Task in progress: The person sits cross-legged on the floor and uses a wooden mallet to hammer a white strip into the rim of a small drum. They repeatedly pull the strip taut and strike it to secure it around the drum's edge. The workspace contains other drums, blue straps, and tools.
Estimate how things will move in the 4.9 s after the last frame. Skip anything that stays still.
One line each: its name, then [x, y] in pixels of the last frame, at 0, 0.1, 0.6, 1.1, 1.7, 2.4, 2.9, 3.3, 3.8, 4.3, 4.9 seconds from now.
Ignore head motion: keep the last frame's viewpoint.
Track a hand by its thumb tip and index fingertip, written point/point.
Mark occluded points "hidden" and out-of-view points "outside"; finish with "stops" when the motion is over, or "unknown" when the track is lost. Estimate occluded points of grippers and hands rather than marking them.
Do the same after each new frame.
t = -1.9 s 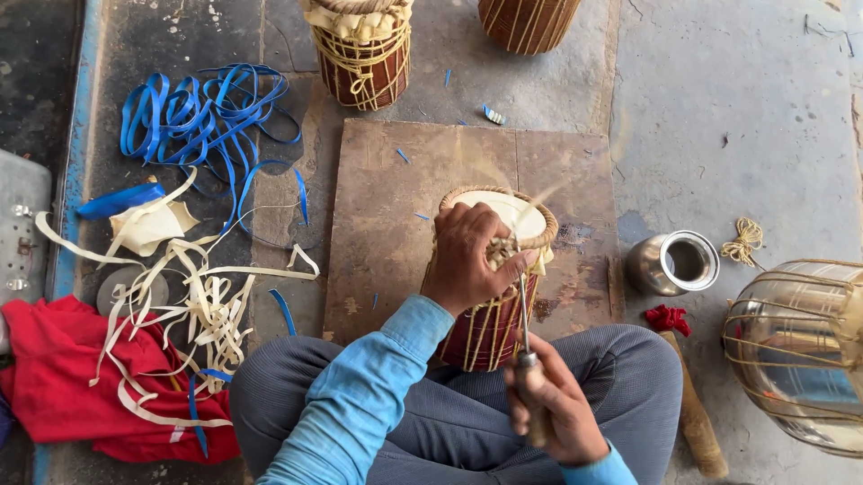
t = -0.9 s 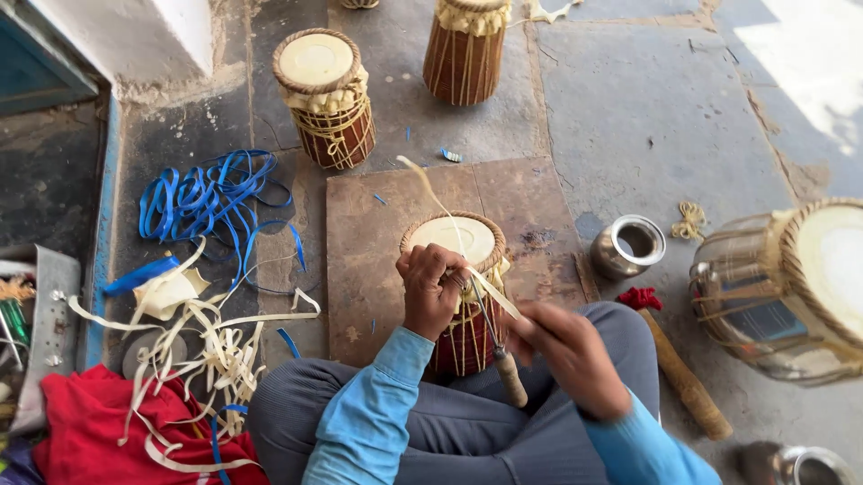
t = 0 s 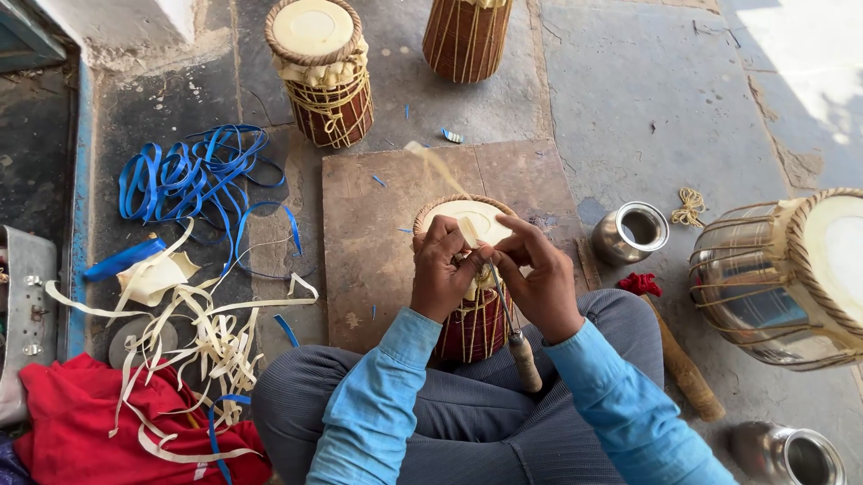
small red drum with braided rim: [467, 269] [467, 270] [472, 271] [468, 271] [462, 271] [473, 272] [472, 266] [474, 271] [474, 250] [483, 258] [475, 269]
wooden-handled awl: [516, 338] [516, 338] [514, 338] [515, 344] [533, 458] [490, 420] stops
white lacing strip: [468, 229] [461, 220] [461, 218] [478, 210] [436, 206] [472, 227] [486, 272] [504, 276] [506, 280] [478, 310] [495, 269]
left hand: [491, 248]/[475, 243] [486, 243]/[469, 244] [479, 240]/[464, 240] [492, 242]/[473, 246] [467, 236]/[464, 230] [485, 261]/[470, 246] [485, 261]/[481, 243] [483, 241]/[467, 238] [500, 240]/[476, 242] [487, 235]/[473, 248] [495, 261]/[476, 243]
right hand: [490, 256]/[500, 220] [508, 256]/[521, 220] [500, 357]/[499, 325] [499, 361]/[504, 328] [536, 447]/[528, 431] [527, 313]/[524, 309] [506, 356]/[524, 359] [528, 313]/[527, 311] [530, 291]/[513, 290] [474, 325]/[488, 326] [507, 422]/[504, 408]

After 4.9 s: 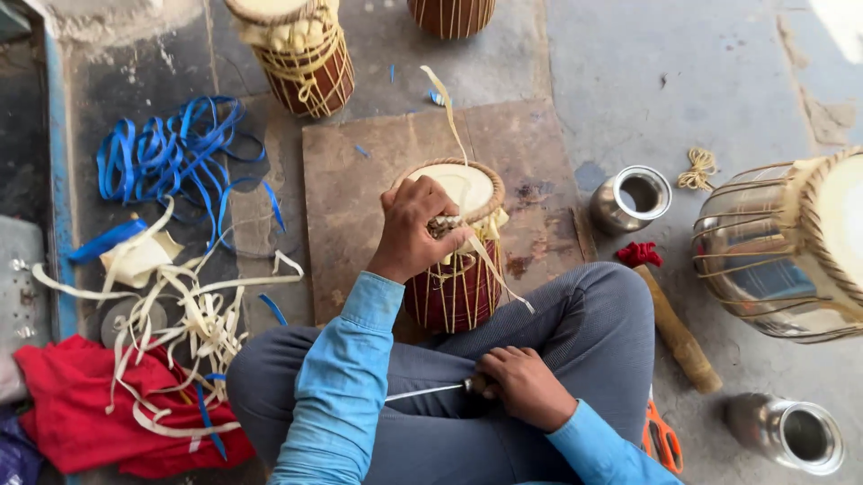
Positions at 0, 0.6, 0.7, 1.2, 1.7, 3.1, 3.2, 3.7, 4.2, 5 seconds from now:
wooden-handled awl: [468, 385] [580, 310] [572, 307] [558, 307] [567, 302] [486, 316] [482, 320] [508, 332] stops
white lacing strip: [476, 245] [476, 245] [476, 245] [476, 245] [476, 245] [476, 245] [476, 245] [474, 261] [490, 256] [474, 243]
left hand: [471, 234]/[452, 216] [472, 226]/[450, 202] [477, 229]/[450, 201] [482, 229]/[449, 198] [486, 226]/[447, 206] [454, 215]/[444, 214] [456, 221]/[450, 219] [467, 240]/[468, 236] [460, 225]/[448, 223] [466, 238]/[459, 233]
right hand: [487, 390]/[485, 376] [602, 340]/[591, 304] [589, 337]/[586, 296] [562, 340]/[562, 302] [569, 329]/[562, 291] [493, 329]/[480, 300] [486, 336]/[480, 307] [485, 279]/[475, 277] [520, 273]/[509, 269] [488, 252]/[493, 211]

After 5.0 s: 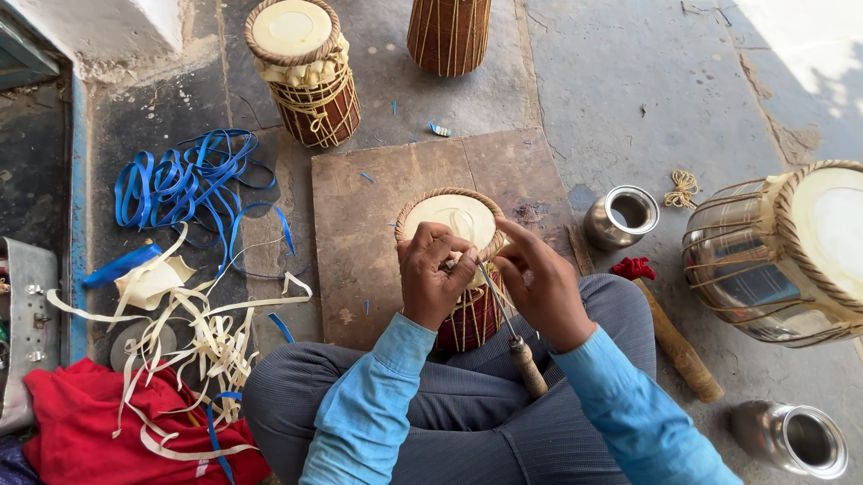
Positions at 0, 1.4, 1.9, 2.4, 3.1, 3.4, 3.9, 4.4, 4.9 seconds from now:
small red drum with braided rim: [456, 263] [460, 263] [459, 261] [461, 260] [460, 254] [465, 244] [459, 254] [460, 251] [459, 259]
wooden-handled awl: [518, 345] [513, 367] [540, 423] [491, 404] [480, 397] [480, 397] [480, 397] [480, 397] [472, 402]
white lacing strip: [483, 259] [496, 284] [496, 284] [496, 284] [498, 275] [503, 269] [501, 286] [492, 274] [490, 347]
left hand: [475, 254]/[468, 250] [490, 263]/[475, 254] [481, 256]/[470, 253] [480, 261]/[472, 253] [477, 266]/[468, 240] [482, 268]/[478, 258] [474, 265]/[469, 241] [479, 264]/[471, 251] [472, 267]/[461, 251]
right hand: [497, 266]/[500, 227] [506, 364]/[487, 370] [549, 407]/[545, 391] [476, 377]/[497, 386] [521, 300]/[521, 309] [532, 272]/[528, 284] [501, 301]/[505, 304] [486, 292]/[498, 288] [483, 413]/[477, 392]

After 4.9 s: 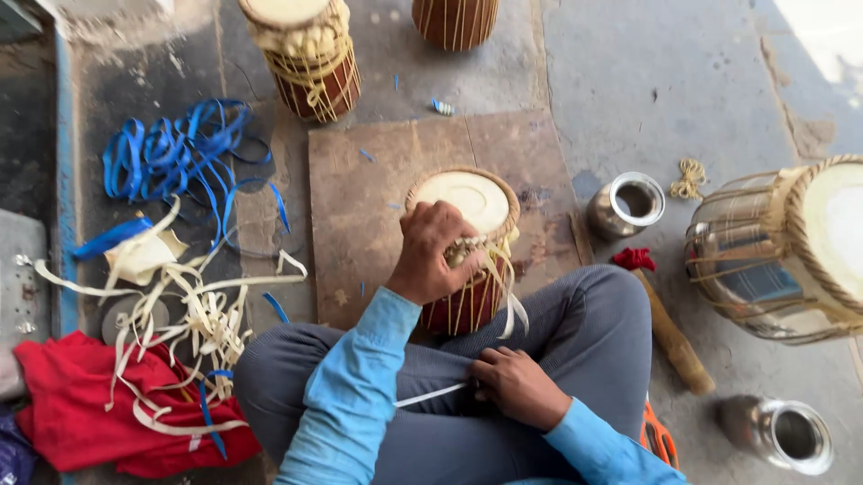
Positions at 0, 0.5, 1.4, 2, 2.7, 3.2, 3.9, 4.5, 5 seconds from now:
wooden-handled awl: [471, 385] [671, 215] [542, 223] [653, 248] [698, 187] [596, 162] [484, 155] [454, 155] [512, 180]
left hand: [477, 254]/[467, 237] [453, 233]/[456, 214] [448, 258]/[455, 257] [465, 264]/[462, 266] [464, 262]/[463, 265] [462, 259]/[465, 251] [459, 249]/[461, 241] [460, 240]/[461, 231] [457, 241]/[458, 234]
right hand: [481, 396]/[476, 375] [626, 203]/[606, 224] [511, 236]/[517, 233] [673, 272]/[676, 260] [716, 200]/[739, 190] [632, 127]/[615, 106] [550, 63]/[514, 79] [448, 91]/[448, 115] [567, 71]/[559, 87]

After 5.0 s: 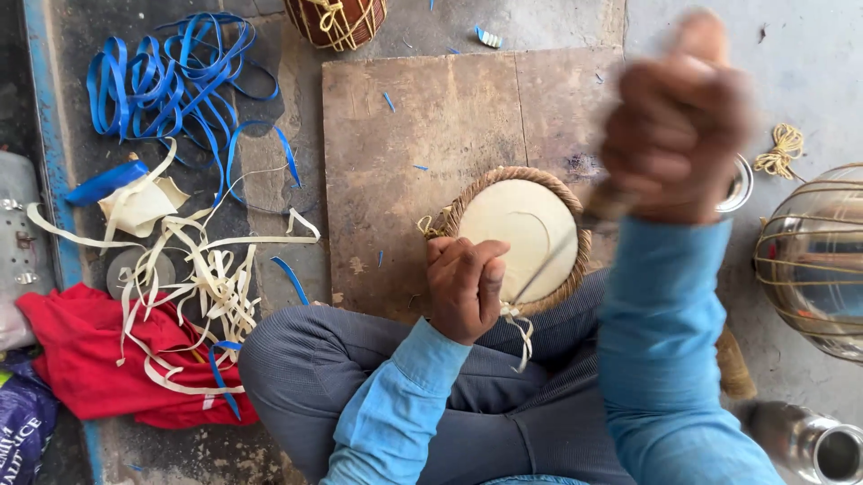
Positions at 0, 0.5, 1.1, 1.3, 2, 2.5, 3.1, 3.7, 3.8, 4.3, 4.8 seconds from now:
small red drum with braided rim: [514, 245] [512, 262] [527, 258] [528, 268] [537, 264] stops
wooden-handled awl: [592, 216] [535, 242] [564, 234] [564, 234] [564, 234] [564, 234] [522, 160] [521, 159] [515, 157] [546, 196] outside
white lacing strip: [523, 334] [523, 334] [507, 321] [503, 328] [500, 348] [495, 327] [495, 322] [500, 330] [501, 330] [540, 345] [540, 345]
left hand: [502, 262]/[504, 248] [514, 282]/[505, 260] [497, 304]/[493, 280] [501, 313]/[496, 287] [501, 335]/[504, 324] [483, 305]/[487, 300] [481, 290]/[484, 286] [485, 292]/[486, 287] [484, 293]/[483, 287] [499, 299]/[487, 282] [514, 304]/[544, 302]
right hand: [716, 61]/[695, 85] [599, 215]/[599, 140] [505, 347]/[516, 344] [499, 373]/[499, 359] [529, 365]/[526, 357] [578, 243]/[654, 200] [513, 126]/[562, 48] [510, 125]/[559, 48] [508, 122]/[556, 44] [564, 137]/[581, 60] outside

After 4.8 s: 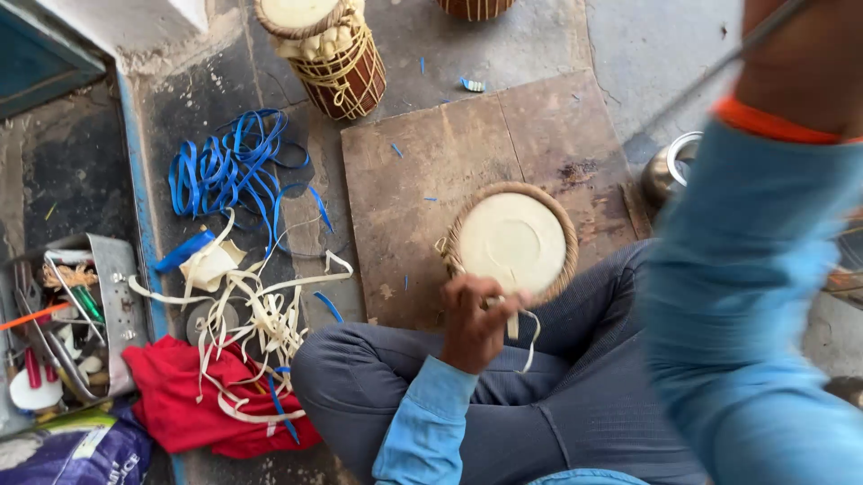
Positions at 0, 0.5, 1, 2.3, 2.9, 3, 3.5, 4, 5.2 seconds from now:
small red drum with braided rim: [510, 249] [505, 260] [503, 261] [510, 232] [498, 231] [495, 228] [502, 229] [501, 256] [537, 265]
wooden-handled awl: [755, 40] [527, 410] [513, 399] [513, 399] [513, 399] [513, 399] [513, 399] [513, 399] [803, 312]
white lacing strip: [514, 321] [514, 321] [515, 329] [549, 261] [537, 225] [547, 206] [551, 222] [546, 277] [561, 270]
left hand: [500, 312]/[522, 303] [509, 315]/[500, 285] [503, 315]/[499, 292] [520, 267]/[518, 247] [504, 254]/[499, 223] [510, 262]/[498, 229] [515, 245]/[501, 226] [508, 300]/[498, 280] [499, 349]/[494, 330]
right hand: outside [502, 462]/[482, 441] [504, 307]/[511, 296] [548, 196]/[546, 199] [505, 224]/[508, 217] [523, 192]/[515, 197] [509, 231]/[512, 223] [513, 271]/[514, 267] [723, 323]/[760, 315]

